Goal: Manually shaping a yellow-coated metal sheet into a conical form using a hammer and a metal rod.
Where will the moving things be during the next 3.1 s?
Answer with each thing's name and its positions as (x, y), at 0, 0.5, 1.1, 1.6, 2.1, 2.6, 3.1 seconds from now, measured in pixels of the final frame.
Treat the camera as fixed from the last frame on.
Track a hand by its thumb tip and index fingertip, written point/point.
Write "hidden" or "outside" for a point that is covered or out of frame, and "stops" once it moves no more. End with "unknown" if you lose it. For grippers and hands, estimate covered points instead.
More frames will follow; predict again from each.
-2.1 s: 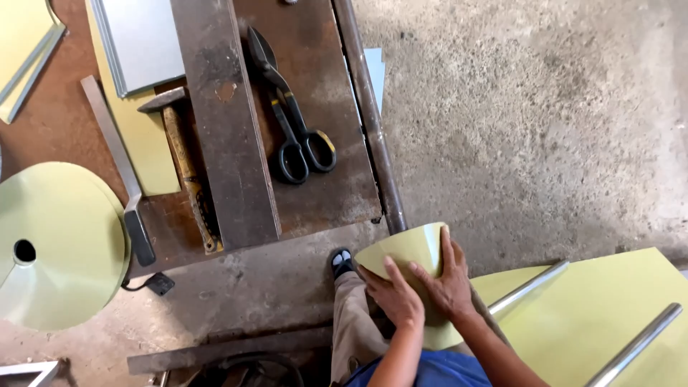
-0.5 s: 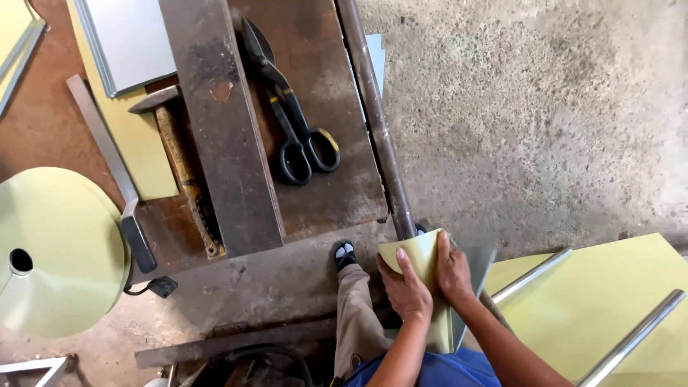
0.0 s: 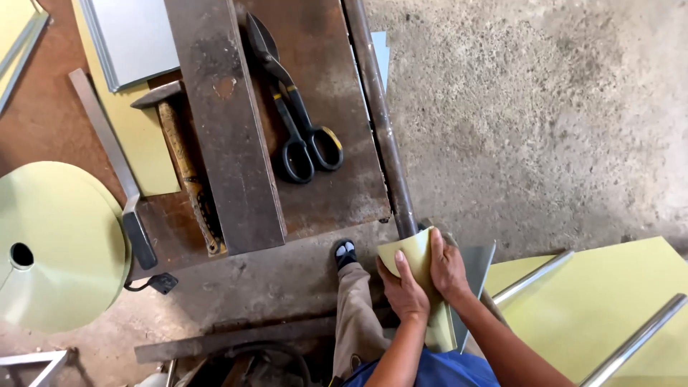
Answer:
yellow sheet metal cone: (428, 286) (425, 283) (428, 287) (450, 291) (427, 269) (420, 273) (418, 264)
left hand: (398, 252)/(376, 255) (395, 253)/(373, 257) (384, 257)/(378, 256) (413, 255)/(403, 248) (424, 254)/(387, 242) (413, 260)/(377, 253) (408, 249)/(372, 240)
right hand: (434, 231)/(425, 257) (435, 236)/(409, 256) (423, 238)/(411, 265) (518, 266)/(529, 251) (445, 270)/(469, 238) (440, 270)/(456, 248) (430, 303)/(441, 245)

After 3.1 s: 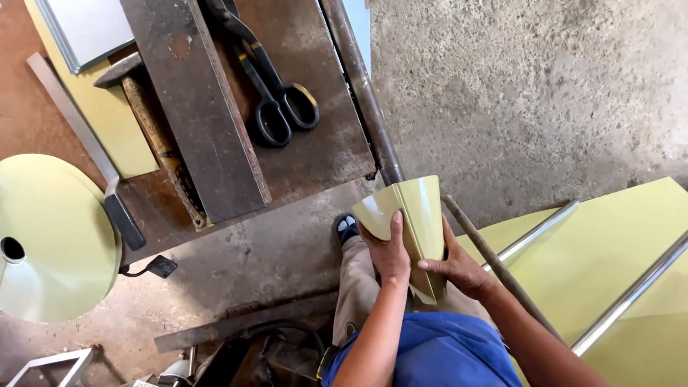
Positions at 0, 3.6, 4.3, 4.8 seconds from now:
yellow sheet metal cone: (411, 231) (341, 231) stops
hammer with yellow wooden handle: (157, 140) hidden hidden (475, 124)
long dark metal rod: (505, 274) (635, 229) (667, 235) (630, 208)
right hand: (420, 267)/(433, 210) (615, 283)/(609, 286) (634, 291)/(642, 297) (562, 257)/(570, 245)

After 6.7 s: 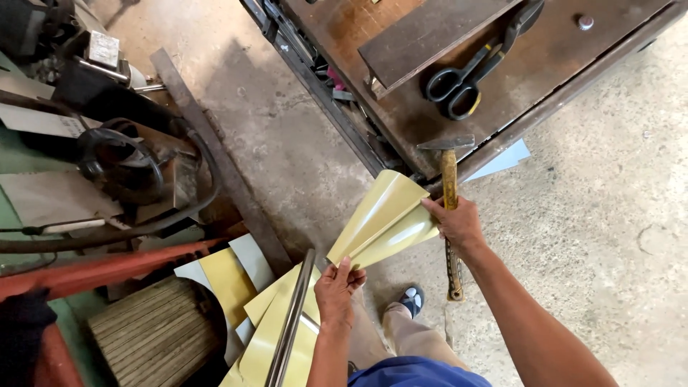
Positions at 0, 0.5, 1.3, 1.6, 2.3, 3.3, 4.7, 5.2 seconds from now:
yellow sheet metal cone: (384, 220) (390, 216) (396, 211) (393, 212) (389, 213) (393, 210) (397, 219) (397, 219)
hammer with yellow wooden handle: (450, 211) (479, 222) (502, 242) (491, 245) (457, 224) (454, 210) (472, 242) (474, 241)
left hand: (346, 258)/(351, 264) (347, 255)/(352, 263) (356, 252)/(356, 256) (355, 250)/(356, 258) (353, 247)/(353, 262) (393, 235)/(374, 222) (422, 233)/(383, 192) (423, 232)/(382, 191)
right hand: (424, 202)/(433, 212) (457, 221)/(468, 226) (490, 223)/(481, 232) (477, 239)/(478, 232) (445, 228)/(457, 229) (419, 205)/(440, 213) (464, 249)/(474, 257) (471, 251)/(479, 260)

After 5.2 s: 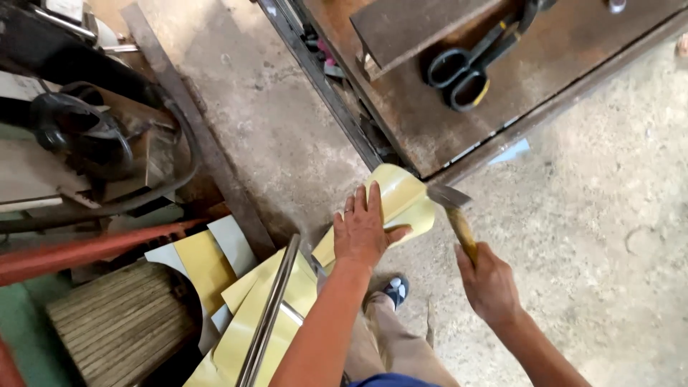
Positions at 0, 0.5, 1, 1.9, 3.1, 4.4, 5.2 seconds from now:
hammer with yellow wooden handle: (467, 241) (487, 244) (454, 240) (439, 247) (455, 250) (446, 248) (443, 243)
left hand: (412, 229)/(370, 181) (410, 230)/(369, 180) (409, 229)/(368, 179) (409, 228)/(368, 179) (384, 240)/(348, 188) (339, 244)/(335, 248) (338, 236)/(339, 242)
right hand: (462, 251)/(470, 261) (463, 244)/(470, 253) (448, 250)/(460, 258) (440, 262)/(451, 263) (446, 256)/(450, 247) (439, 260)/(457, 265) (436, 256)/(454, 265)

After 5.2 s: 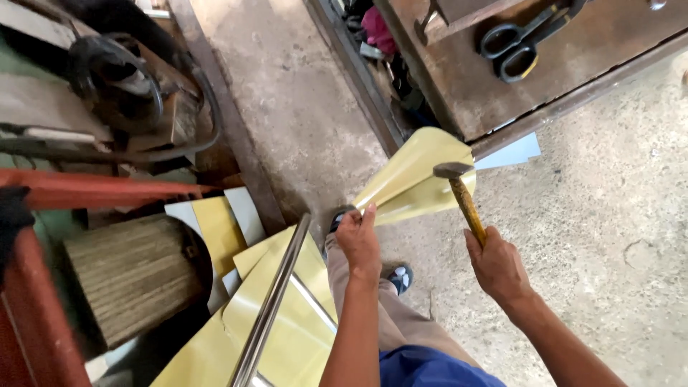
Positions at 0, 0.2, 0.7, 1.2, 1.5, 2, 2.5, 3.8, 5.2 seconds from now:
yellow sheet metal cone: (417, 181) (416, 180) (412, 178) (420, 180) (420, 180) (416, 188) (416, 187) (412, 186) (289, 255)
hammer with yellow wooden handle: (474, 224) (473, 221) (481, 218) (499, 223) (498, 227) (458, 237) (487, 244) (454, 228) (464, 207)
left hand: (370, 208)/(370, 216) (369, 206)/(368, 214) (370, 208)/(366, 221) (371, 212)/(367, 224) (370, 207)/(367, 218) (369, 210)/(365, 221) (369, 208)/(367, 220) (366, 208)/(362, 222) (264, 268)/(246, 269)
right hand: (467, 235)/(482, 247) (467, 236)/(482, 248) (475, 236)/(487, 250) (475, 238)/(481, 249) (469, 239)/(480, 249) (456, 247)/(471, 253) (459, 248)/(471, 252) (455, 240)/(472, 249) (438, 249)/(454, 239)

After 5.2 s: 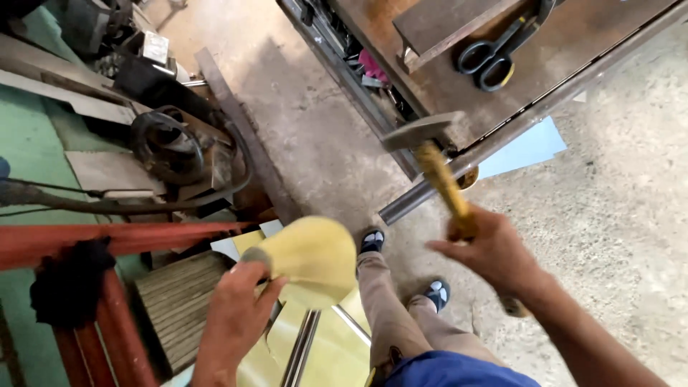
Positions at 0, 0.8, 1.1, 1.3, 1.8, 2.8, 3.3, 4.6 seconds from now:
yellow sheet metal cone: (307, 261) (373, 285) (344, 295) (336, 286) (322, 260) (416, 207) (409, 201) (405, 200)
hammer with yellow wooden handle: (455, 204) (409, 233) (423, 230) (421, 235) (491, 269) (538, 309) (521, 236) (498, 217)
left hand: (287, 273)/(273, 276) (376, 288)/(370, 252) (306, 344)/(290, 331) (311, 314)/(313, 309) (301, 283)/(299, 273) (458, 200)/(424, 165) (462, 200)/(435, 168) (460, 199)/(435, 162)
right hand: (435, 244)/(450, 234) (397, 277)/(406, 264) (391, 254)/(399, 254) (397, 244)/(400, 245) (466, 272)/(470, 274) (519, 318)/(524, 325) (507, 245)/(525, 255) (500, 229)/(512, 234)

